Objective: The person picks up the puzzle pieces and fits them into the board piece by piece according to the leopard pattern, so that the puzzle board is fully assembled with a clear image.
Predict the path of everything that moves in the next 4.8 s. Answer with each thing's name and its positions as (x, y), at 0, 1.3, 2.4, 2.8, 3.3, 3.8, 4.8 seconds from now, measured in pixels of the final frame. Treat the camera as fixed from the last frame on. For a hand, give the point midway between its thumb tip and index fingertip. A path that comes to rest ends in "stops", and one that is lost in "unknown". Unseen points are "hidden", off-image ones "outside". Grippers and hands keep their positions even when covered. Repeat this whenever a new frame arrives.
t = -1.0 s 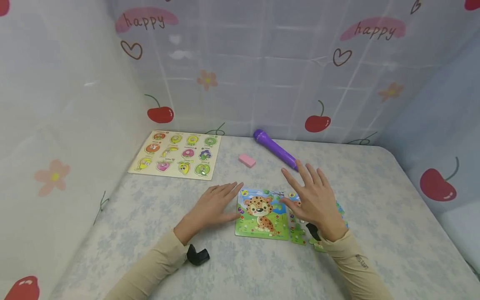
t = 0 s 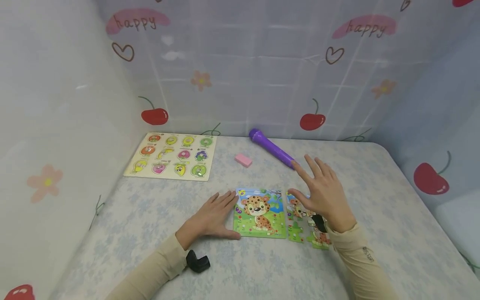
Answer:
puzzle piece with sun and leopard ear: (292, 199) (294, 198) (294, 196) (293, 195) (285, 194) (264, 195) (245, 196)
right hand: (293, 176) (296, 198) (298, 196) (298, 195) (290, 194) (268, 195) (250, 198)

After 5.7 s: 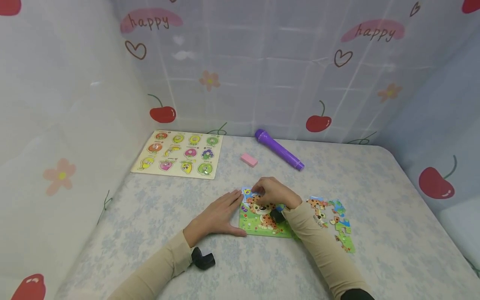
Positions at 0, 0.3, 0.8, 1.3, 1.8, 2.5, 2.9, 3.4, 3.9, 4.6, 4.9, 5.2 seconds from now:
right hand: (256, 197) (254, 195) (255, 196) (254, 195) (262, 196) (299, 197) (314, 200) (322, 203) stops

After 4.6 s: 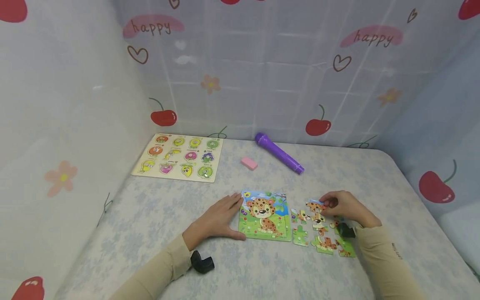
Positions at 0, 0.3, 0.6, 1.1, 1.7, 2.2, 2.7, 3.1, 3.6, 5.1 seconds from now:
puzzle piece with leopard forehead: (316, 206) (316, 205) (315, 204) (312, 202) (296, 198) (282, 198) (268, 201) (263, 200) stops
right hand: (321, 209) (323, 208) (322, 207) (319, 205) (304, 201) (290, 199) (276, 201) (269, 202) stops

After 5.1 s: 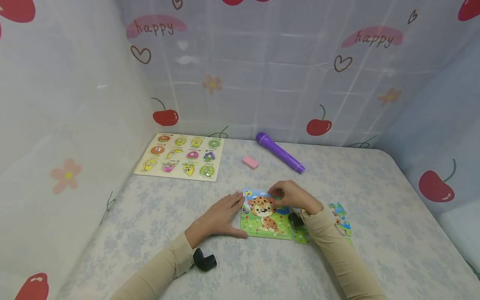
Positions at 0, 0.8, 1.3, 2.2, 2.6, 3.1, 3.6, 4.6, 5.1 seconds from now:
right hand: (271, 201) (298, 203) (319, 203) (334, 210) (338, 210) (340, 211) (340, 211) (338, 209) (333, 208)

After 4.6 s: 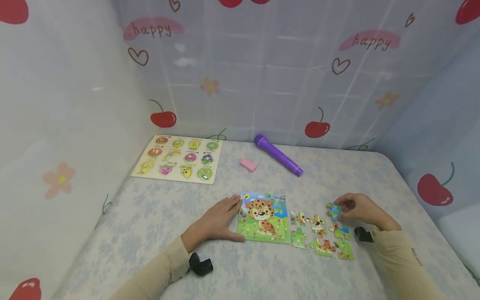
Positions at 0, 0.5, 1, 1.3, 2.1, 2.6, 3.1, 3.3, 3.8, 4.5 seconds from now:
puzzle piece with tree and blue sky: (335, 210) (330, 210) (320, 207) (313, 206) (283, 203) (278, 203) stops
right hand: (337, 212) (332, 211) (322, 208) (315, 206) (288, 204) (280, 204) stops

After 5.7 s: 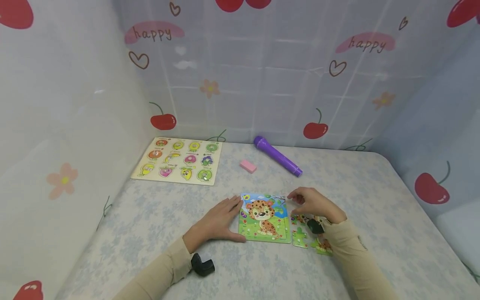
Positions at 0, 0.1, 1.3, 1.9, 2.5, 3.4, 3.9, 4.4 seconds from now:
puzzle piece with leopard cheek and flowers: (298, 219) (298, 219) (299, 217) (299, 215) (297, 214) (276, 212) (256, 214) (249, 213)
right hand: (291, 205) (293, 207) (302, 220) (302, 218) (301, 216) (279, 215) (263, 217) (256, 216)

